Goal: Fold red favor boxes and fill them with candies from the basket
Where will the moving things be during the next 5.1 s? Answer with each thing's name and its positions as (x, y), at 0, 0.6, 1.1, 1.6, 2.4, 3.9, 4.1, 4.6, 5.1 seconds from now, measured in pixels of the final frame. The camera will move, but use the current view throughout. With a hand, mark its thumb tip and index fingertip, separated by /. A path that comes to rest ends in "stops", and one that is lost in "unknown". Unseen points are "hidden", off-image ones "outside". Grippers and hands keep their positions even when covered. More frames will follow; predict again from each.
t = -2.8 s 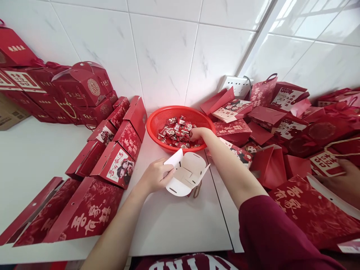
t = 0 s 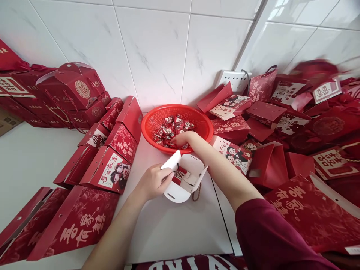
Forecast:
bunch of red wrapped candies: hidden hidden hidden hidden hidden (195, 165) (192, 180) stops
left hand: (171, 174)/(164, 181) (171, 174)/(164, 181) (171, 174)/(165, 182) (171, 174)/(165, 181) (171, 174)/(166, 182) (173, 173)/(167, 180) (173, 174)/(166, 181) (170, 153)/(172, 142) (183, 136)/(190, 126)

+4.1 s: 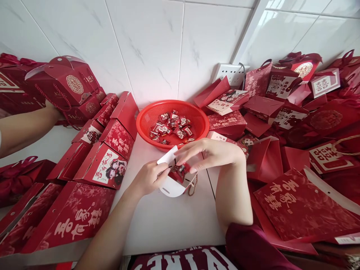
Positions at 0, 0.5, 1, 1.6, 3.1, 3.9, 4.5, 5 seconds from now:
white and pink wrapped candy: hidden hidden hidden hidden (182, 108) (183, 134) stops
left hand: (167, 170)/(161, 177) (163, 148)/(165, 138) (178, 132)/(186, 121) (176, 120)/(173, 122) (185, 112)/(180, 108) (173, 135)/(172, 146) (175, 136)/(173, 144) (176, 133)/(177, 143)
right hand: (192, 172)/(178, 165) (194, 142)/(193, 143) (191, 138)/(193, 141) (191, 135)/(194, 139) (194, 122)/(193, 130) (197, 135)/(199, 142) (184, 144)/(184, 144) (181, 143)/(176, 128)

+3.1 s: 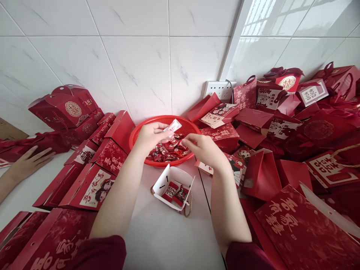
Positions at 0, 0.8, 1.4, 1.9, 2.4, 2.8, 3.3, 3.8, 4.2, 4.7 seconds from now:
small red favor box with rope handles: (173, 191) (173, 191) (173, 191) (173, 191) (173, 191) (176, 197) (182, 204) (185, 203) (185, 205) (185, 208)
white and pink wrapped candy: (172, 128) (164, 160) (166, 158) (166, 156) (171, 197) hidden hidden hidden hidden hidden
left hand: (174, 131)/(171, 127) (155, 162)/(155, 172) (158, 161)/(158, 169) (159, 157)/(162, 167) (164, 172)/(160, 179) (170, 186)/(166, 188) (167, 222)/(178, 196) (169, 198)/(175, 192) (179, 210)/(180, 198) (183, 201)/(183, 185)
right hand: (184, 141)/(185, 148) (177, 161)/(180, 168) (166, 170)/(168, 168) (163, 169)/(158, 153) (175, 187)/(169, 168) (190, 177)/(186, 174) (199, 201)/(199, 194) (197, 198)/(198, 181) (193, 197)/(194, 177) (189, 203)/(181, 193)

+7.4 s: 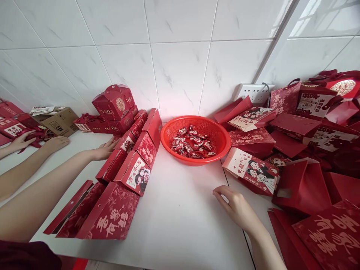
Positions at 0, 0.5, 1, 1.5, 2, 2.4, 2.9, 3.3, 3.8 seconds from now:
red floral gift bag with gold calligraphy: (335, 240) (335, 240) (335, 240) (335, 240) (332, 223) (330, 210) (258, 196) (269, 194) (269, 194)
plain red folded gift bag: (287, 244) (287, 244) (287, 244) (287, 244) (287, 244) (287, 244) (287, 244) (315, 251) (294, 238)
left hand: (126, 149)/(119, 141) (123, 143)/(118, 132) unknown
right hand: (217, 194)/(215, 198) (218, 195)/(216, 199) (216, 202)/(214, 206) (241, 169)/(233, 165) unknown

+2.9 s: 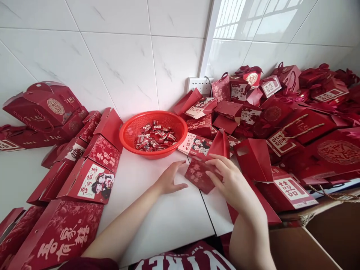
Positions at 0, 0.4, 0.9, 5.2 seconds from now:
red floral gift bag with gold calligraphy: (204, 173) (208, 163) stops
plain red folded gift bag: (256, 206) (243, 198) (235, 195) (232, 192)
left hand: (188, 186)/(185, 161) (191, 182)/(184, 160) (211, 193)/(191, 161) (154, 163)/(148, 171)
right hand: (213, 171)/(208, 164) (246, 189)/(250, 182) (232, 210)/(237, 189) (206, 225)/(198, 223)

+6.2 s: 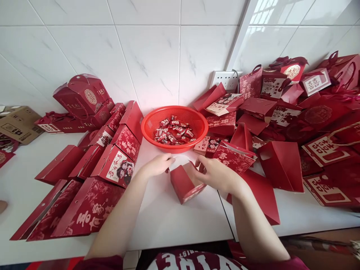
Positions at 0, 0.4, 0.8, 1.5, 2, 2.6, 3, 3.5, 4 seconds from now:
small red favor box with rounded flaps: (187, 181) (184, 177) (185, 182) (186, 174) (182, 171) (182, 170) (180, 171) (179, 168) (180, 173)
left hand: (177, 159)/(175, 162) (180, 165)/(181, 161) (171, 174)/(170, 177) (173, 176)/(182, 172) (173, 169)/(175, 153) (171, 166)/(174, 155) (171, 164)/(175, 157) (169, 160)/(174, 157) (169, 159)/(173, 156)
right hand: (196, 171)/(198, 169) (195, 159)/(195, 160) (190, 172)/(202, 174) (196, 162)/(204, 165) (192, 164)/(198, 168) (193, 166)/(200, 167) (192, 167)/(199, 169) (187, 166)/(191, 164) (186, 189)/(183, 177)

